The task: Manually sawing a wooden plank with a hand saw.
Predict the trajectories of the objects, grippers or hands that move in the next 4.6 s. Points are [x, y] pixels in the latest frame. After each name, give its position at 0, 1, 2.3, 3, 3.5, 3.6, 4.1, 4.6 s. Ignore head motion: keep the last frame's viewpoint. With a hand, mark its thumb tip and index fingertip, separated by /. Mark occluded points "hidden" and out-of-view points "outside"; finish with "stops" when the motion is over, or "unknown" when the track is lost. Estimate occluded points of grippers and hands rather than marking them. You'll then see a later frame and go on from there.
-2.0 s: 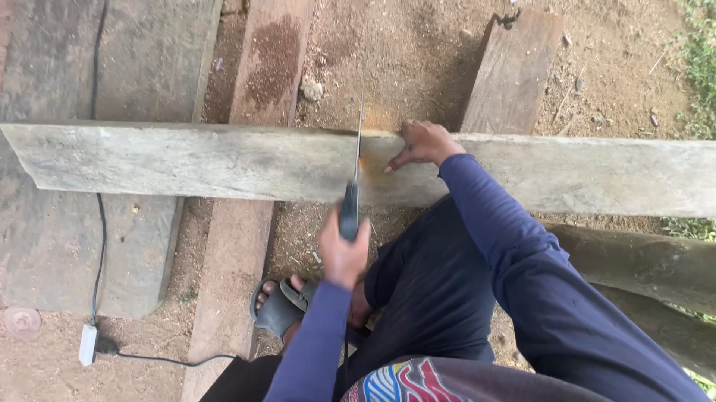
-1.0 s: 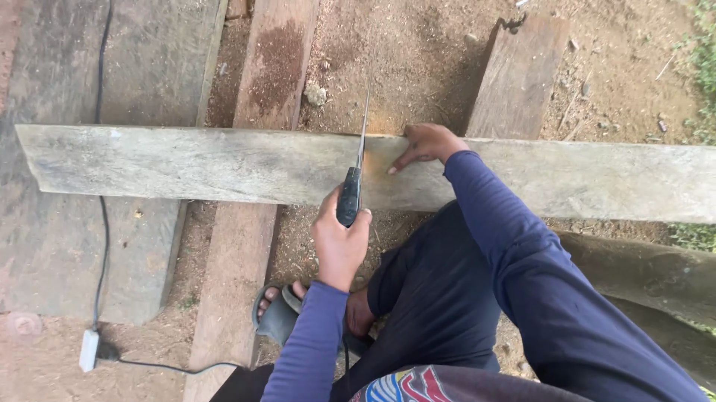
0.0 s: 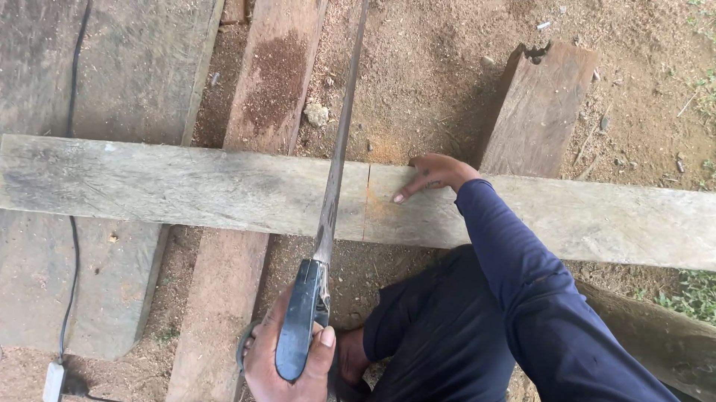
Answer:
hand saw with black handle: [331, 201] [350, 270] [371, 283] [359, 282] [363, 275] [364, 232] [364, 211] [358, 278]
long weathered gray wooden plank: [378, 203] [377, 190] [379, 187] [381, 194] stops
left hand: [331, 327]/[292, 285] [353, 366]/[328, 326] [381, 396]/[354, 352] [356, 388]/[339, 343] [362, 371]/[344, 332] [366, 339]/[348, 304] [369, 281]/[354, 256] [360, 374]/[342, 337]
right hand: [402, 203]/[411, 178] [393, 152]/[405, 141] [377, 153]/[388, 157] stops

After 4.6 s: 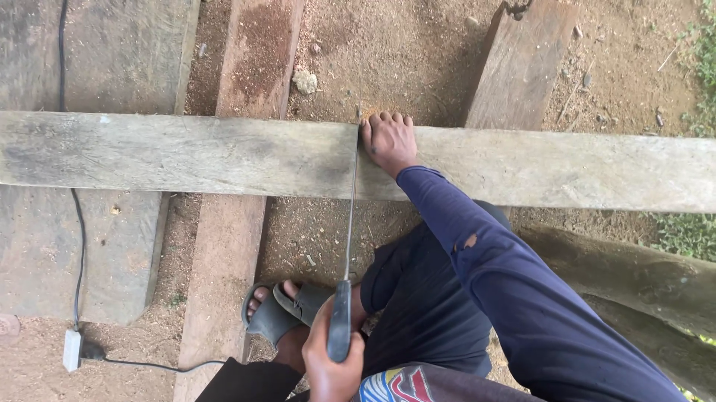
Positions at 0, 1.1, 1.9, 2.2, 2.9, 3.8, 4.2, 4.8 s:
hand saw with black handle: [350, 234] [356, 144] [349, 188] [344, 212] [346, 179] [350, 156] [346, 209] [347, 224]
left hand: [355, 322]/[336, 289] [361, 206]/[347, 186] [356, 253]/[340, 233] [349, 277]/[326, 254] [351, 247]/[336, 229] [357, 218]/[343, 201] [351, 272]/[335, 259] [352, 307]/[332, 280]

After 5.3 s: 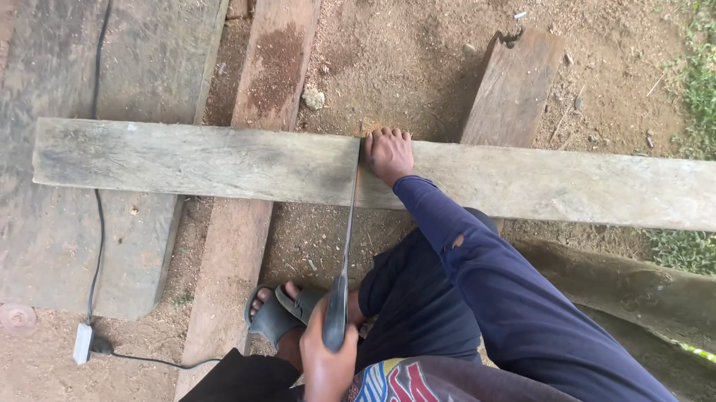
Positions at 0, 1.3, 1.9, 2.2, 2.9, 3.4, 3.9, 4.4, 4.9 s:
hand saw with black handle: [349, 229] [357, 156] [349, 229] [356, 151] [355, 169] [351, 198] [347, 235] [354, 175] [355, 159]
left hand: [349, 312]/[332, 285] [364, 209]/[346, 187] [350, 317]/[332, 294] [361, 202]/[349, 189] [360, 231]/[345, 211] [354, 263]/[343, 247] [349, 315]/[332, 293] [358, 244]/[344, 227] [360, 217]/[348, 203]

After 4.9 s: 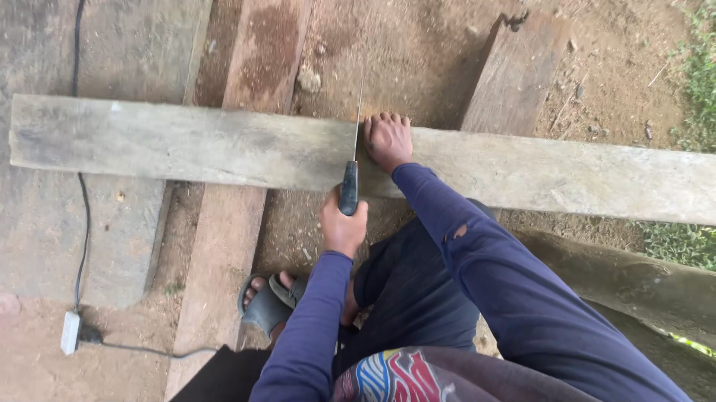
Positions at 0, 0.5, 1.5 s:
hand saw with black handle: [356, 145] [349, 206] [354, 139]
left hand: [360, 205]/[348, 191] [348, 285]/[332, 267] [357, 207]/[343, 198]

